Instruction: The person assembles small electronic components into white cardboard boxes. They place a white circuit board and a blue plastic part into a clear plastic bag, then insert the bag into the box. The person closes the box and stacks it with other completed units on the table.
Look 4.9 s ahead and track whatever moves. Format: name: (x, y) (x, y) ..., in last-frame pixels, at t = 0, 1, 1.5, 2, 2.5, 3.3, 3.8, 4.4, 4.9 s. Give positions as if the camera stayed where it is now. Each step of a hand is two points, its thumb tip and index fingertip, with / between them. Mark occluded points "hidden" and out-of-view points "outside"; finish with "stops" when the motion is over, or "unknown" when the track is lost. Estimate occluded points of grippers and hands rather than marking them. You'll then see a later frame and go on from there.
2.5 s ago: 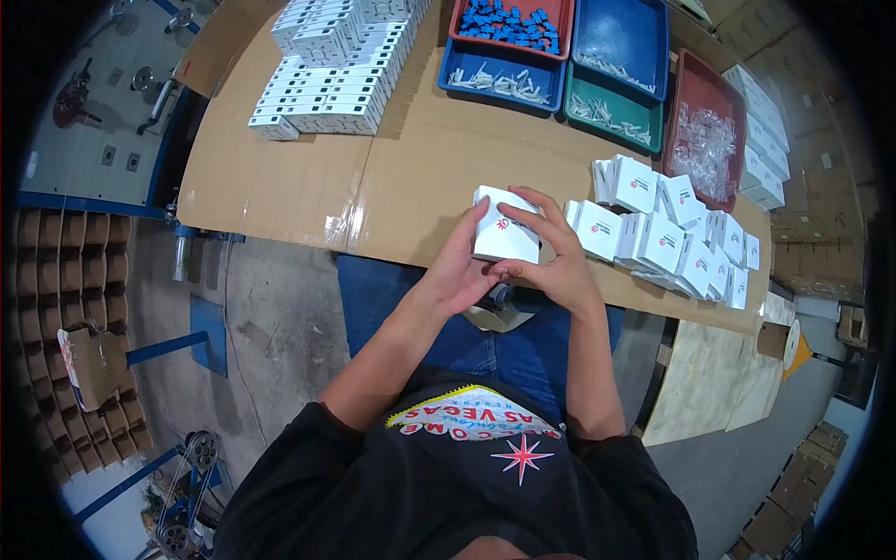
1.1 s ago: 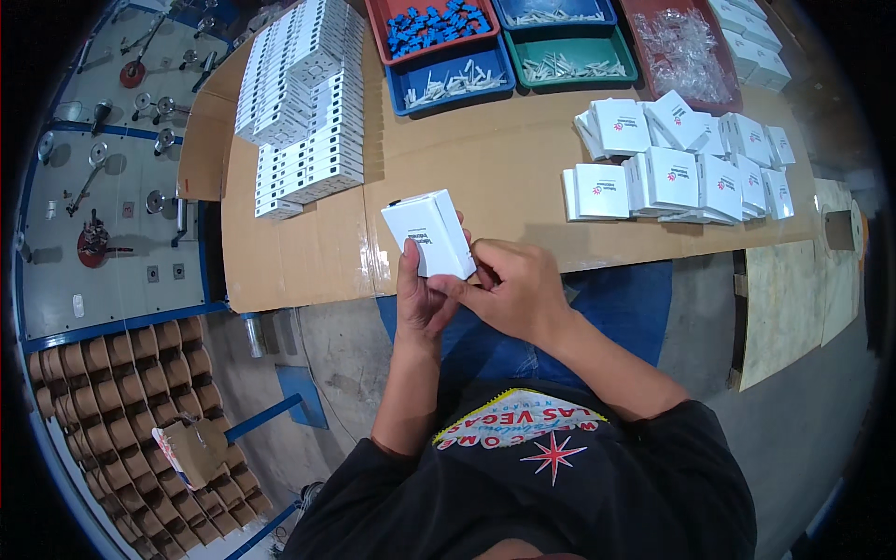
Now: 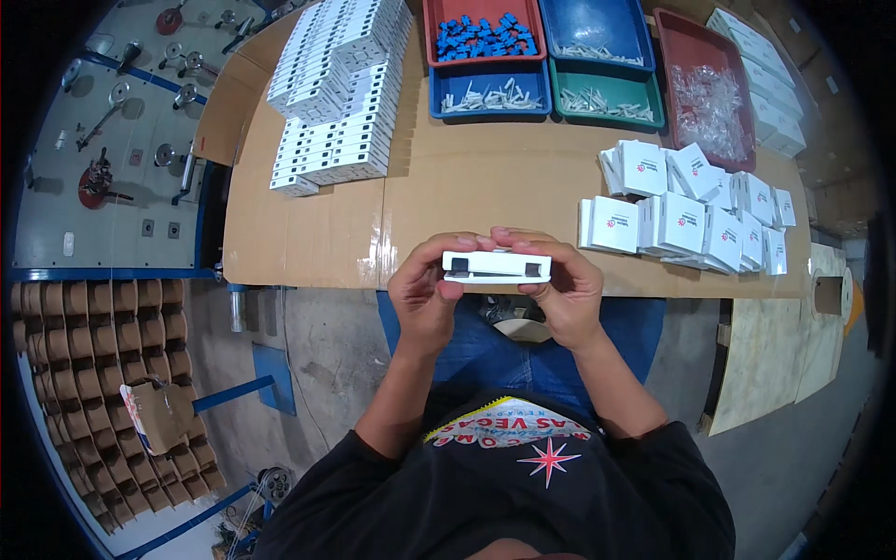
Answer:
white plastic box with logo: (496, 267) (490, 255) (491, 268) (488, 279) (490, 286) (497, 287) (481, 267) (502, 241) (466, 209)
left hand: (454, 296)/(464, 240) (442, 257)/(470, 221) (494, 284)/(494, 238) (493, 296)/(500, 249) (495, 302)/(496, 263) (491, 302)/(495, 266) (461, 242)/(480, 235) (468, 248)/(497, 231) (412, 220)/(413, 214)
right hand: (513, 290)/(512, 249) (524, 269)/(521, 235) (544, 271)/(535, 239) (551, 286)/(540, 242) (543, 299)/(539, 254) (544, 298)/(534, 260) (513, 274)/(511, 248) (489, 276)/(507, 225) (503, 207)/(505, 190)

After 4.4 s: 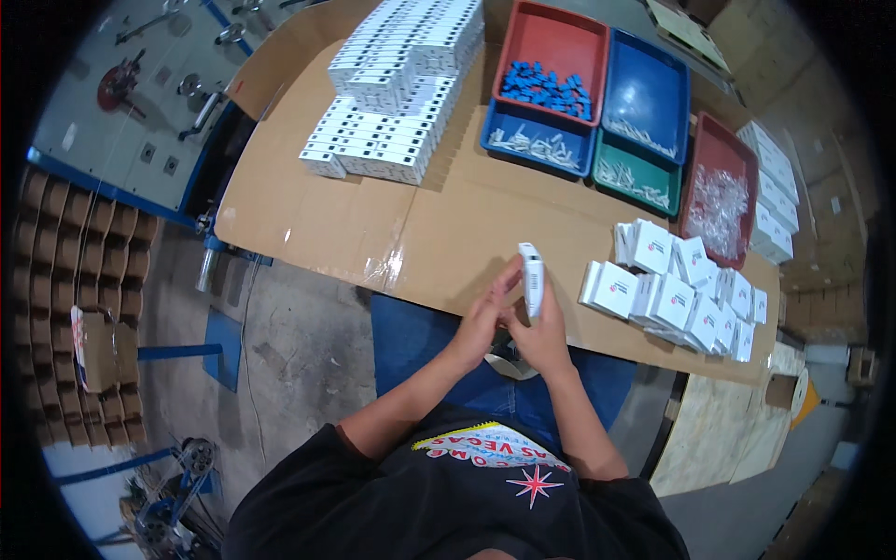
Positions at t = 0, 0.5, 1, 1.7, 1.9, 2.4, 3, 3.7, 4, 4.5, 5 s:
white plastic box with logo: (532, 280) (506, 243) (457, 103) (442, 66) (436, 64) stops
white plastic box with logo: (615, 288) (615, 288) (615, 288) (615, 288) (615, 288) (615, 288) (615, 288) (624, 290) (619, 290) (579, 307) (592, 308)
left hand: (491, 277)/(516, 269) (433, 235)/(434, 230) (436, 241)/(433, 237) (437, 247)/(435, 244) (436, 248)/(434, 244) (434, 251)/(432, 245) (425, 245)/(425, 241) (422, 239)/(421, 235) (423, 239)/(421, 234) (510, 284)/(513, 254) (566, 347)/(564, 269)
right hand: (499, 308)/(528, 266) (529, 249)/(533, 234) (477, 111)/(488, 107) (459, 74)/(474, 68) (454, 74)/(470, 69) (456, 76)/(469, 75) (668, 169)/(660, 165) (601, 312)/(604, 277) (595, 309)/(600, 276) (559, 345)/(590, 275) (559, 374)/(586, 279)

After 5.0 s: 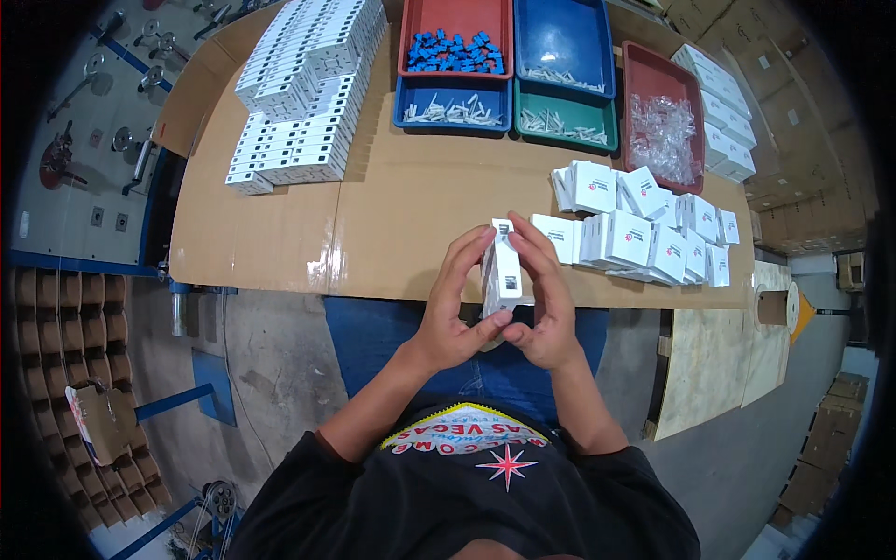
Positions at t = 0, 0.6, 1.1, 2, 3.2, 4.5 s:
white plastic box with logo: (504, 266) (481, 279) (477, 274) (472, 277) (459, 270) (443, 278)
left hand: (507, 311)/(485, 229) (447, 246)/(497, 250) (458, 246)/(498, 248) (469, 283)/(494, 269) (494, 325)/(432, 220) (412, 246)/(456, 234)
right hand: (500, 343)/(512, 235) (480, 301)/(491, 240) (469, 310)/(470, 242) (492, 319)/(470, 256) (464, 279)/(457, 233) (437, 324)/(444, 239)

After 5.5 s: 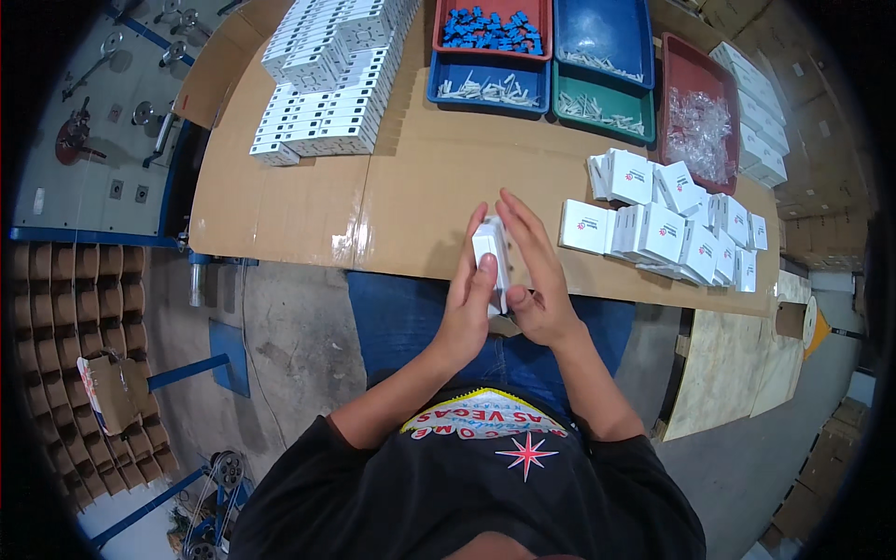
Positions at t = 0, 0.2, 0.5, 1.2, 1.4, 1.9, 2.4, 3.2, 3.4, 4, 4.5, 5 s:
white plastic box with logo: (490, 263) (491, 251) (492, 255) (490, 258) (487, 258) (484, 248) (498, 251) (485, 255) (488, 260) (487, 249) (471, 238) (464, 240)
left hand: (486, 254)/(484, 217) (494, 265)/(474, 206) (511, 303)/(467, 215) (502, 299)/(466, 234) (498, 299)/(464, 236) (464, 241)/(476, 211) (462, 242)/(506, 232) (451, 229)/(503, 224) (450, 228)/(509, 231) (442, 224)/(497, 220) (472, 242)/(454, 209) (467, 250)/(452, 215)
right hand: (507, 296)/(500, 211) (500, 283)/(489, 214) (498, 269)/(484, 223) (502, 272)/(484, 239) (499, 273)/(481, 241) (487, 290)/(506, 200) (486, 284)/(487, 229) (489, 302)/(503, 220) (491, 298)/(499, 233) (488, 297)/(497, 239) (489, 272)/(483, 228) (490, 271)/(479, 231)

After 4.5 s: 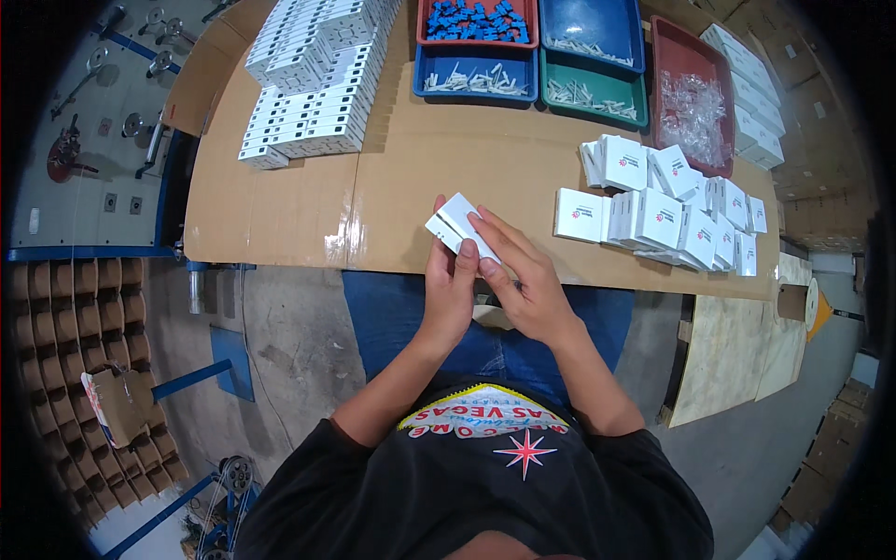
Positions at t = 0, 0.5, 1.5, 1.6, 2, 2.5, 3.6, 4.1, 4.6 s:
white plastic box with logo: (462, 232) (455, 234) (490, 252) (492, 248) (492, 248) (490, 251) (488, 240) (487, 260) (499, 272)
left hand: (463, 236)/(445, 203) (458, 244)/(442, 209) (462, 228)/(511, 233) (466, 233)/(509, 235) (470, 241)/(508, 236) (470, 247)/(508, 241) (510, 285)/(459, 205) (502, 298)/(473, 208) (516, 329)/(490, 235)
right hand: (482, 266)/(473, 221) (482, 265)/(469, 225) (478, 286)/(480, 223) (479, 279)/(479, 221) (484, 281)/(480, 232) (491, 281)/(478, 239) (502, 263)/(493, 204) (489, 270)/(490, 207) (499, 255)/(486, 219)

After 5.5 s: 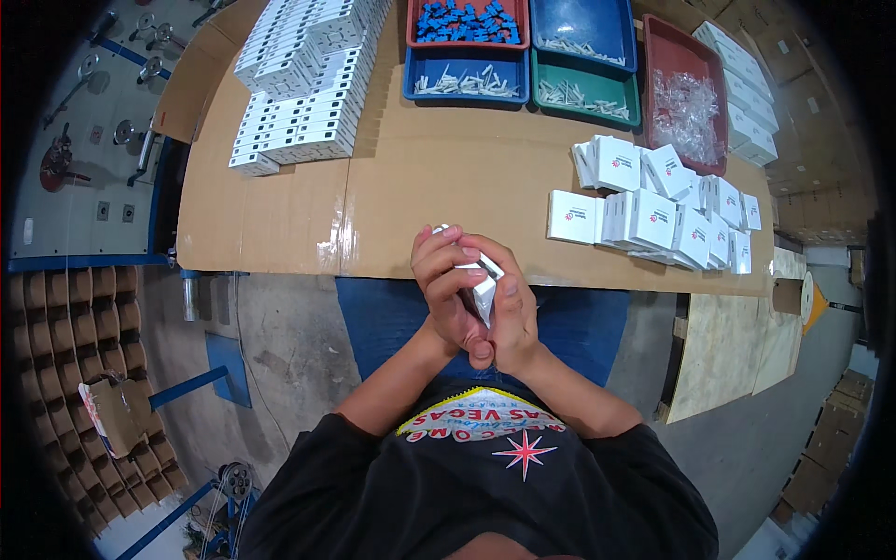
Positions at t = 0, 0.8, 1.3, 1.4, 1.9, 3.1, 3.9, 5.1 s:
white plastic box with logo: (476, 277) (491, 247) (481, 253) (479, 253) (482, 262) (495, 262) (492, 246) (492, 264)
left hand: (489, 353)/(473, 273) (453, 223)/(502, 221) (430, 214)/(505, 224) (423, 212)/(505, 222) (417, 218)/(500, 237) (459, 235)/(505, 231) (458, 240)/(505, 241) (463, 245)/(503, 237)
right hand: (514, 281)/(464, 236) (478, 300)/(490, 217) (506, 304)/(498, 238) (504, 303)/(498, 239) (493, 304)/(497, 239) (484, 300)/(483, 239) (480, 292)/(489, 218) (480, 307)/(476, 238)

